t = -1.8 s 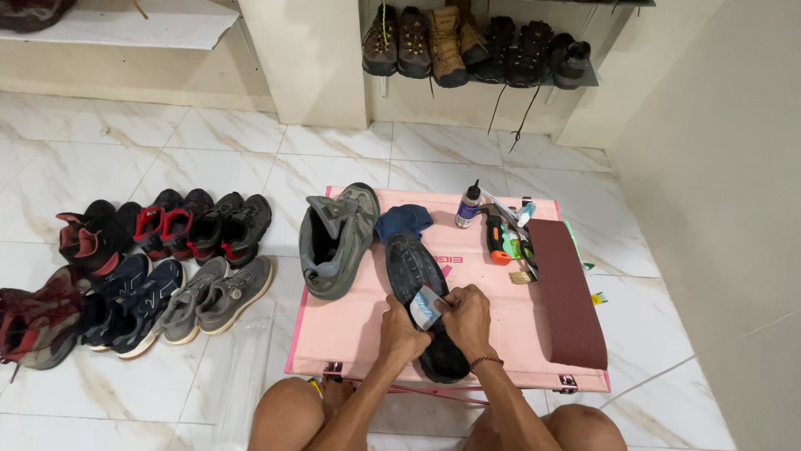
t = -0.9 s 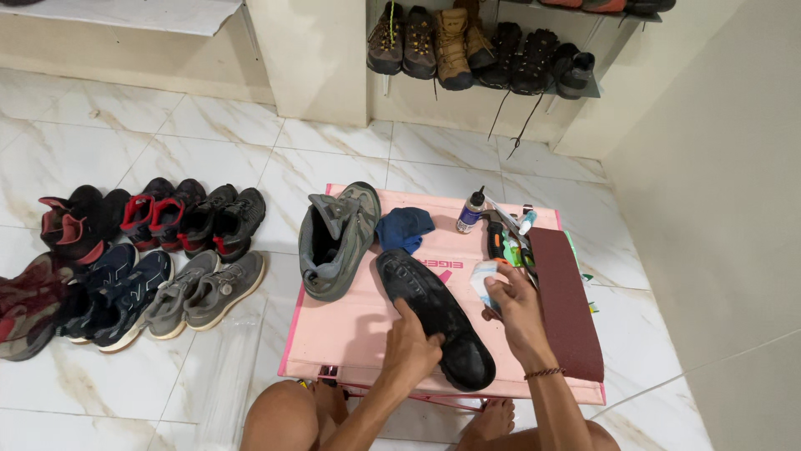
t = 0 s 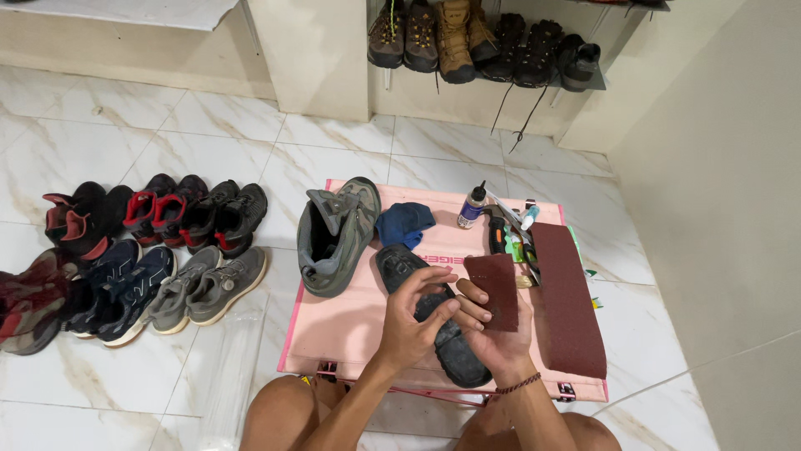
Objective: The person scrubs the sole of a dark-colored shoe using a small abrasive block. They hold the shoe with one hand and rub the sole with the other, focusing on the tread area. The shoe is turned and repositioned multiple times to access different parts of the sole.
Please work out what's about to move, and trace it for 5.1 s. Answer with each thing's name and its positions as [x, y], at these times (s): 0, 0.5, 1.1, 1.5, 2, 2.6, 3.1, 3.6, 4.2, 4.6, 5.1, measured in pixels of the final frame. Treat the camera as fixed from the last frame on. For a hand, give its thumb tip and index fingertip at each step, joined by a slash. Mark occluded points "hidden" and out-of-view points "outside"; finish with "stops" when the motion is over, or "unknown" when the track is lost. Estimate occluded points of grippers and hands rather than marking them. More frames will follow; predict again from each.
small piece of maroon sandpaper: [493, 292] [465, 300] [447, 279] [513, 289] [514, 281] [438, 292] [438, 291] [436, 295] [438, 295] [430, 307] hidden
left hand: [462, 302]/[450, 270] [450, 288]/[452, 266] [447, 282]/[442, 279] [443, 295]/[446, 290] [435, 276]/[431, 280] [425, 299]/[425, 305] [425, 303]/[425, 309] [421, 307]/[430, 299] [413, 325]/[429, 296] stops
right hand: [508, 277]/[490, 286] [471, 280]/[452, 304] [447, 288]/[441, 289] [514, 269]/[510, 272] [509, 271]/[509, 275] [449, 300]/[444, 305] [449, 295]/[443, 295] [445, 301]/[439, 304] [453, 299]/[447, 311] [443, 310]/[434, 319] [451, 314]/[436, 315]

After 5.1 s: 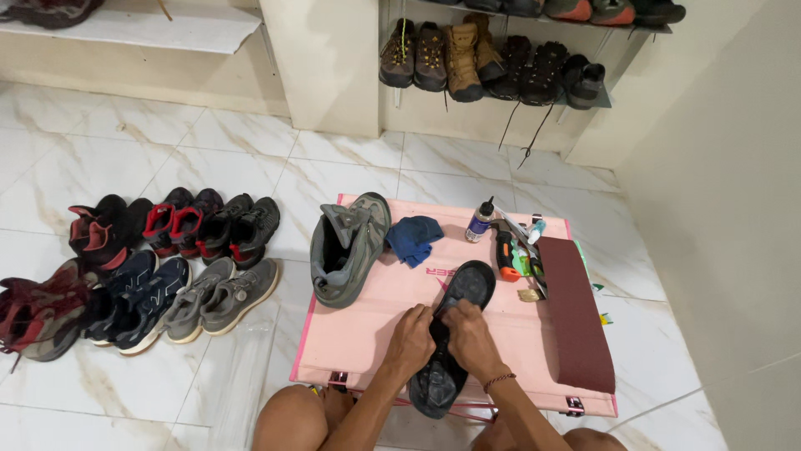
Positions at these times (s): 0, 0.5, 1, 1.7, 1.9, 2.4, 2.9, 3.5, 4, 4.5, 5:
left hand: [423, 333]/[439, 308] [426, 326]/[438, 310] [441, 358]/[426, 321] stops
right hand: [459, 328]/[444, 328] [460, 311]/[449, 311] [460, 318]/[448, 322] [452, 314]/[446, 325] [465, 304]/[457, 312] [466, 308]/[463, 320] [453, 316]/[449, 327] [466, 313]/[456, 315] [462, 321]/[453, 323] [443, 349]/[444, 332] [472, 317]/[457, 322]

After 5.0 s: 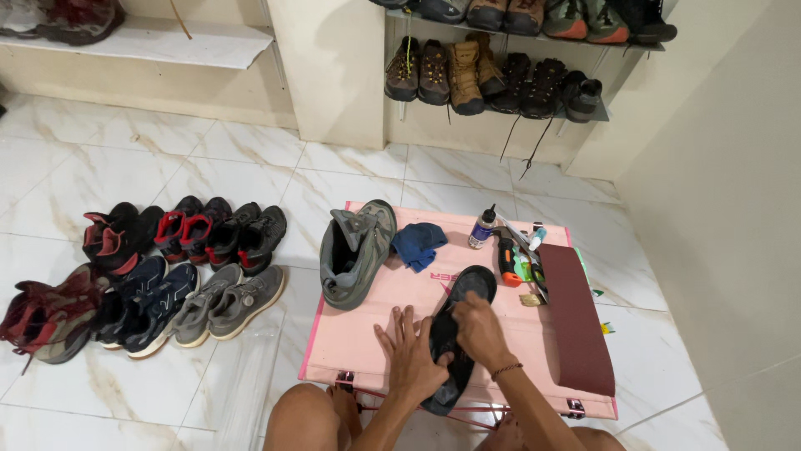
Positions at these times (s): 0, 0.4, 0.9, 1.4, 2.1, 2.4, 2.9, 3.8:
small piece of maroon sandpaper: hidden hidden hidden hidden hidden hidden [439, 317] [502, 297]
right hand: [475, 322]/[460, 327] [454, 343]/[448, 340] [457, 307]/[456, 316] [455, 328]/[447, 335] [457, 307]/[456, 312] [457, 308]/[456, 313] [445, 329]/[441, 332] [491, 297]/[491, 306]

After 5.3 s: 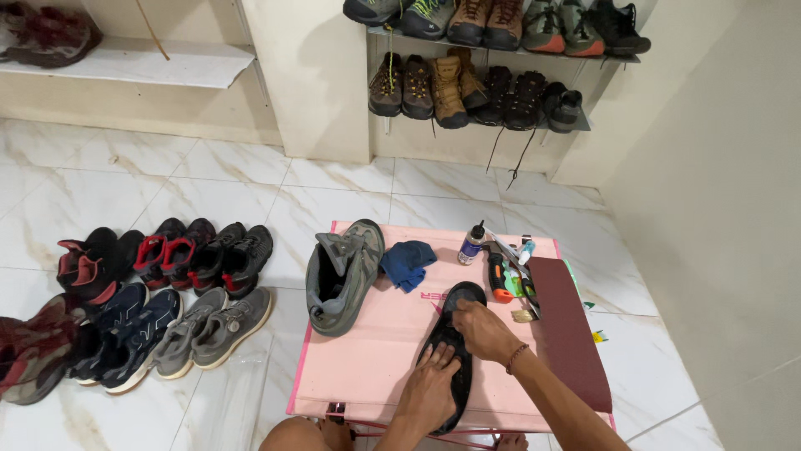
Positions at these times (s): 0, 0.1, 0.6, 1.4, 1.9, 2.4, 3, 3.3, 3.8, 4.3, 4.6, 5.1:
right hand: [466, 327]/[465, 339] [483, 327]/[477, 336] [472, 326]/[468, 333] [484, 330]/[479, 335] [470, 325]/[465, 333] [484, 329]/[485, 341] [477, 334]/[469, 338] [478, 336]/[467, 337] [478, 332]/[467, 327] [460, 339]/[462, 334] [462, 339]/[461, 343] [464, 329]/[460, 332]

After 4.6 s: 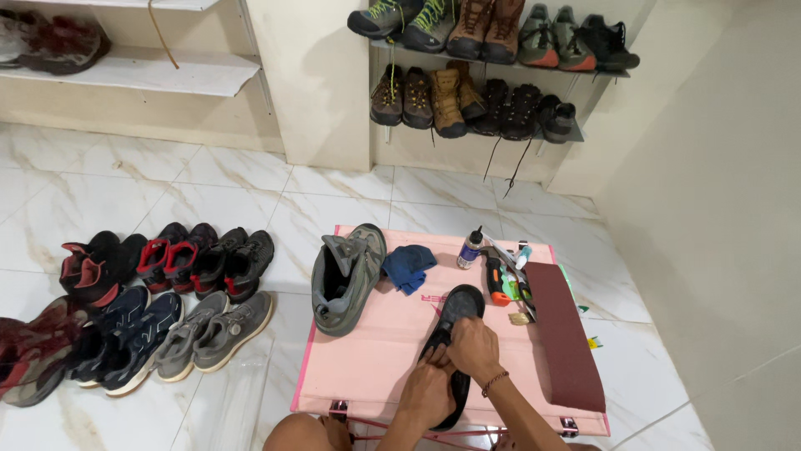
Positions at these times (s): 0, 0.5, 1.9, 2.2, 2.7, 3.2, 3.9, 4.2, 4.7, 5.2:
left hand: [452, 387]/[465, 359] [446, 382]/[465, 355] [448, 388]/[464, 353] [443, 387]/[462, 352] [441, 387]/[463, 354] [442, 390]/[462, 357] [421, 354]/[432, 358] [420, 368]/[425, 379] [414, 366]/[418, 378] [421, 360]/[426, 368]
right hand: [461, 341]/[459, 345] [462, 332]/[459, 335] [461, 328]/[458, 327] [461, 337]/[455, 336] [453, 317]/[446, 318] [459, 339]/[453, 341] [432, 336]/[428, 339] [437, 339]/[434, 339] [434, 337]/[429, 342] [429, 347]/[423, 354]

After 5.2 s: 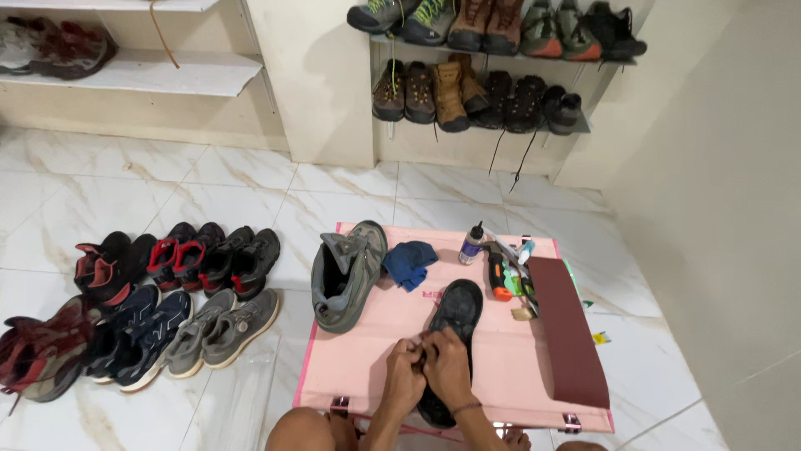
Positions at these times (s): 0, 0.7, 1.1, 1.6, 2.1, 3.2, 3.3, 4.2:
small piece of maroon sandpaper: [424, 343] [423, 343] hidden hidden hidden [512, 306] stops
left hand: [424, 355]/[429, 363] [427, 354]/[427, 373] [420, 370]/[416, 379] [420, 373]/[425, 377] [419, 368]/[428, 372] [422, 339]/[425, 345] [433, 328]/[429, 324] [435, 304]/[434, 299]
right hand: [431, 343]/[425, 350] [436, 341]/[432, 347] [444, 321]/[437, 319] [439, 327]/[434, 323] [445, 308]/[438, 307] [517, 293]/[510, 290] [515, 290]/[507, 288] [513, 286]/[505, 284]

